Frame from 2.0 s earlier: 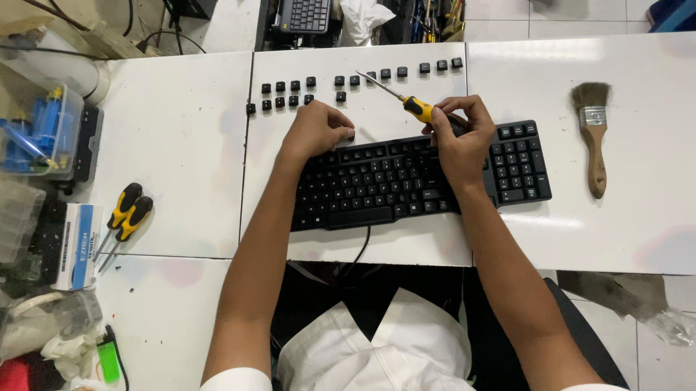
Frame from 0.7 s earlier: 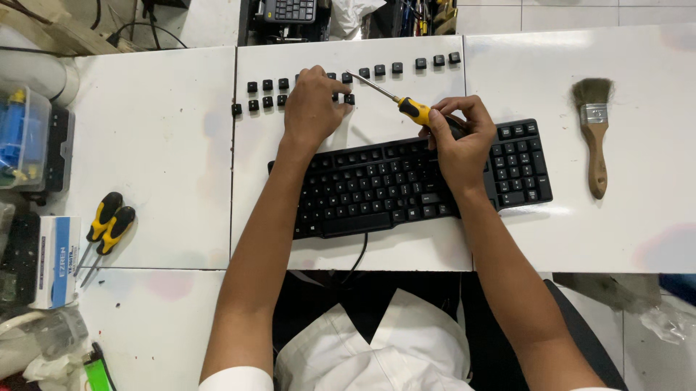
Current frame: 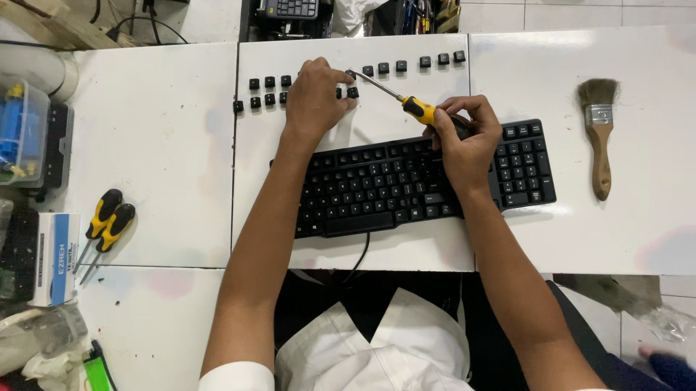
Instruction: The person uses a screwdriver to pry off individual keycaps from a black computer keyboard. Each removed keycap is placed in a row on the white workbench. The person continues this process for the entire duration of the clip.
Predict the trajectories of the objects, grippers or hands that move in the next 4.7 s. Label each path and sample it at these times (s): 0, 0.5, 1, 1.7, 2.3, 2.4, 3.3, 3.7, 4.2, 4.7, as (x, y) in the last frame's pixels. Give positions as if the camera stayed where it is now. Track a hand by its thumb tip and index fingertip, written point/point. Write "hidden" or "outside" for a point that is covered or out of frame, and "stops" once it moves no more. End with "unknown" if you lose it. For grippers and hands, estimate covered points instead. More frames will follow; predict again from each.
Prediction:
black keycap: hidden hidden hidden (356, 131) (373, 113) (376, 112) (369, 91) stops
left hand: (355, 103)/(351, 82) (375, 178)/(377, 165) (377, 179)/(373, 173) (353, 130)/(356, 122) (371, 110)/(372, 105) (373, 108)/(374, 104) (373, 98)/(370, 80) (375, 101)/(369, 80) (383, 170)/(383, 155) (389, 176)/(386, 167)

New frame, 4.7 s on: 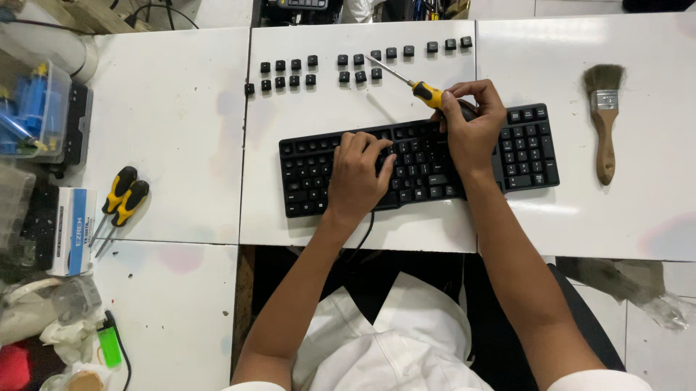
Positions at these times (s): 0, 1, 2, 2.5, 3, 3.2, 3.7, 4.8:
yellow and black flathead screwdriver: (427, 95) (399, 153) (396, 148) stops
black keycap: hidden (390, 134) (392, 115) (363, 91) (373, 106) (376, 112) (375, 113) (396, 77)
left hand: (392, 154)/(389, 146) (389, 132)/(386, 108) (385, 129)/(387, 104) (336, 113)/(348, 108) (360, 114)/(359, 87) (374, 121)/(374, 100) (380, 122)/(372, 109) (380, 124)/(376, 108)
right hand: (446, 90)/(452, 97) (392, 146)/(390, 123) (397, 118)/(391, 108) (377, 103)/(366, 81) (378, 103)/(367, 99) (383, 111)/(379, 100) (379, 109)/(378, 99) (391, 88)/(395, 73)

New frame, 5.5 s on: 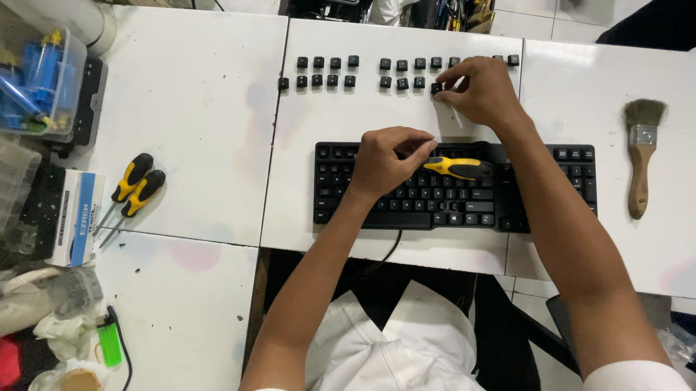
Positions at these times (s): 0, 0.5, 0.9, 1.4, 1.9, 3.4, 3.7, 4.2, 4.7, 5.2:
yellow and black flathead screwdriver: (439, 165) (439, 165) (439, 164) (511, 127) (495, 136) (464, 177) (465, 177) (463, 179) (521, 107) (494, 139)
left hand: (435, 145)/(433, 140) (435, 145)/(432, 142) (435, 145)/(434, 143) (445, 185)/(442, 167) (446, 172)/(446, 169) (443, 167)/(452, 141) (443, 166)/(452, 142) (436, 161)/(448, 142) (459, 182)/(456, 163) (454, 178)/(451, 169)
right hand: (435, 98)/(437, 83) (433, 91)/(436, 75) (448, 185)/(444, 152) (514, 146)/(519, 128) (503, 156)/(507, 137) (455, 92)/(456, 80) (452, 91)/(454, 73) (461, 176)/(459, 147) (524, 126)/(530, 111) (495, 154)/(510, 137)

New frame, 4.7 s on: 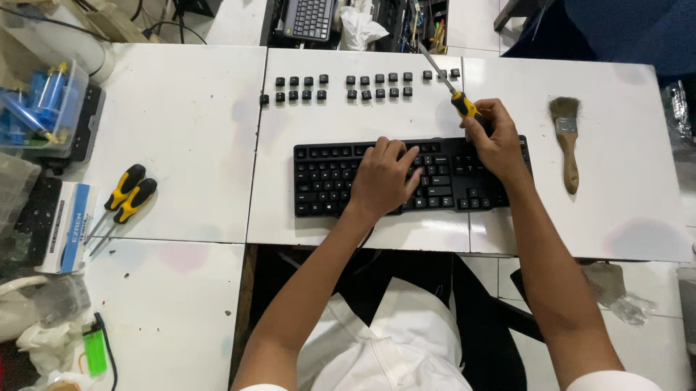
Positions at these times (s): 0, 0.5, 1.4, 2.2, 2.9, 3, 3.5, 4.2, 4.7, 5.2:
yellow and black flathead screwdriver: (463, 105) (445, 133) (407, 165) (415, 161) (417, 161) (419, 161) (417, 162) (421, 174) stops
black computer keyboard: (412, 177) (412, 177) (412, 177) (412, 177) (412, 177) (412, 177) (412, 177) (412, 191) stops
black keycap: hidden hidden (414, 149) (420, 93) stops
black keycap: hidden hidden hidden hidden hidden hidden hidden (467, 143) (469, 137) (448, 113)
left hand: (419, 168)/(415, 153) (416, 168)/(413, 160) (412, 149)/(413, 146) (414, 159)/(412, 155) (414, 160)/(412, 156) (414, 160)/(413, 155) (408, 154)/(405, 149) (410, 186)/(405, 180) (413, 188)/(415, 172) (411, 186)/(414, 170)
right hand: (466, 119)/(470, 107) (447, 144)/(456, 128) (415, 156)/(411, 143) (419, 100)/(422, 90) (421, 98)/(424, 83) (425, 98)/(429, 80) (426, 173)/(425, 155) (425, 186)/(432, 172) (466, 143)/(469, 131) (455, 113)/(448, 107)

